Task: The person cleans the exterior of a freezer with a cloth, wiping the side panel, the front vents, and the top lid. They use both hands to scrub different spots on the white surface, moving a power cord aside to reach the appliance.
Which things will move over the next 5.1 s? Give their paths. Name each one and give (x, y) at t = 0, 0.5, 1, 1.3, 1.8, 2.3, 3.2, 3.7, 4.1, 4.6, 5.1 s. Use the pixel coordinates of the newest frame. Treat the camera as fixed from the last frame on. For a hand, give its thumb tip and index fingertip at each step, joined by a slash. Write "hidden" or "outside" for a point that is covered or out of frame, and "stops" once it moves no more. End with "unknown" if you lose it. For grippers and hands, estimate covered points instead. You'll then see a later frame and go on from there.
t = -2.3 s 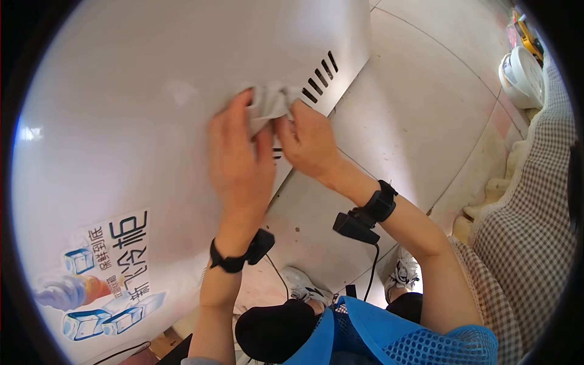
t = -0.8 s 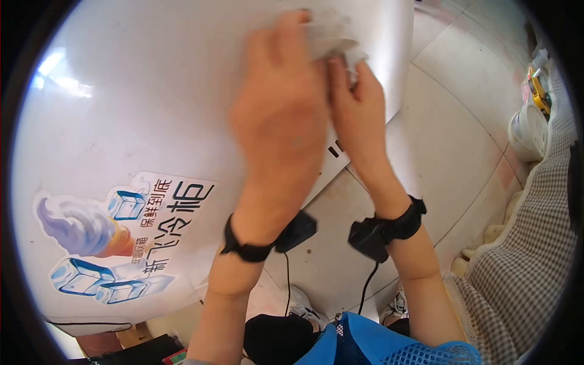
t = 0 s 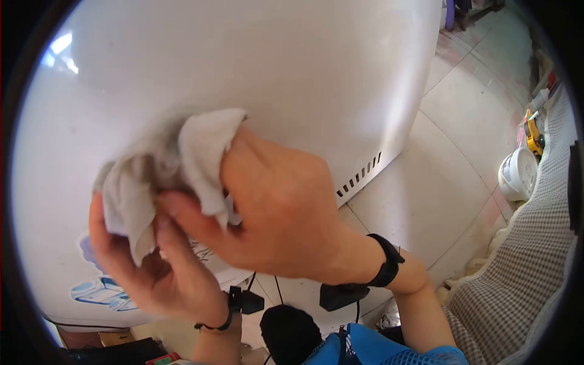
light grey cloth: (169, 164) (371, 101) (46, 157) hidden hidden hidden (353, 35) (438, 67) (310, 35) (426, 28) outside
left hand: (146, 210)/(98, 187) (339, 130)/(327, 70) unknown
right hand: (187, 198)/(205, 155) (362, 116)/(358, 111) (69, 163)/(72, 133) unknown

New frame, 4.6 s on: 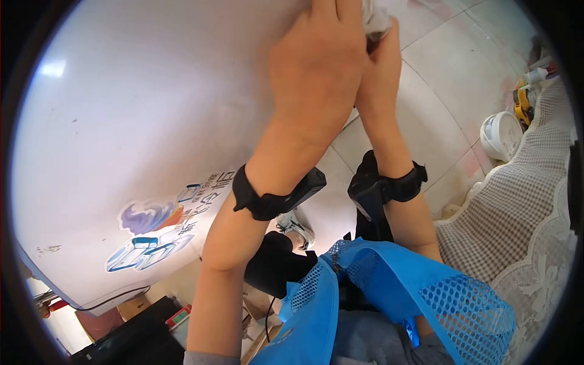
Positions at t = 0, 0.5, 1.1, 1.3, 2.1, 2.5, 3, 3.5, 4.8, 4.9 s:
light grey cloth: (375, 18) (158, 46) (235, 8) hidden hidden hidden (254, 114) (190, 181) (160, 284) (161, 284)
left hand: (351, 28)/(350, 13) (158, 67)/(136, 51) (224, 38)/outside unknown
right hand: (347, 28)/(360, 16) (199, 54)/(206, 16) (259, 17)/outside unknown

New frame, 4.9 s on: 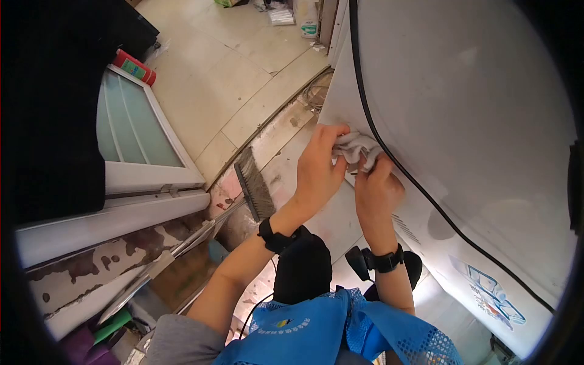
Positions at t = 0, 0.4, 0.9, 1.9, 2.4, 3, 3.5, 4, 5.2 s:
light grey cloth: (357, 151) (340, 135) (334, 126) (436, 218) (459, 226) (472, 206) (429, 237) (425, 90) hidden
black power cord: (401, 169) (401, 169) (401, 169) (401, 169) (401, 169) (456, 225) (485, 276) (492, 281) (496, 295)
left hand: (340, 156)/(345, 132) (319, 141)/(321, 119) (331, 131)/(322, 119) (425, 231)/(432, 210) (443, 244)/(457, 235) (453, 218)/(476, 200) (415, 246)/(434, 237) (432, 122)/(397, 67) unknown
right hand: (364, 158)/(378, 156) (345, 150)/(359, 140) (344, 142)/(351, 131) (430, 225)/(446, 213) (450, 242)/(463, 226) (457, 237)/(473, 222) (510, 277)/(521, 264) (506, 303)/(514, 293) (514, 311)/(533, 289)

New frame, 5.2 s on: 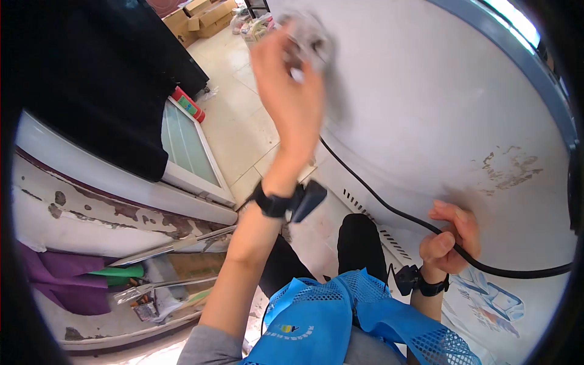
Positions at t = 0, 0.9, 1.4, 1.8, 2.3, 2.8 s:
light grey cloth: (306, 41) (416, 167) (434, 181) (505, 200) (504, 182) (455, 157)
black power cord: (401, 214) (436, 239) (457, 232) stops
left hand: (305, 62)/(298, 27) (412, 192)/(433, 189) (421, 196)/(445, 193) (485, 229)/(512, 219) (481, 214)/(503, 196) (449, 167)/(458, 152)
right hand: (442, 236)/(457, 208) (468, 270)/(481, 246) (470, 311)/(497, 292) (472, 253)/(506, 233) (476, 259)/(521, 207) (442, 243)/(478, 207)

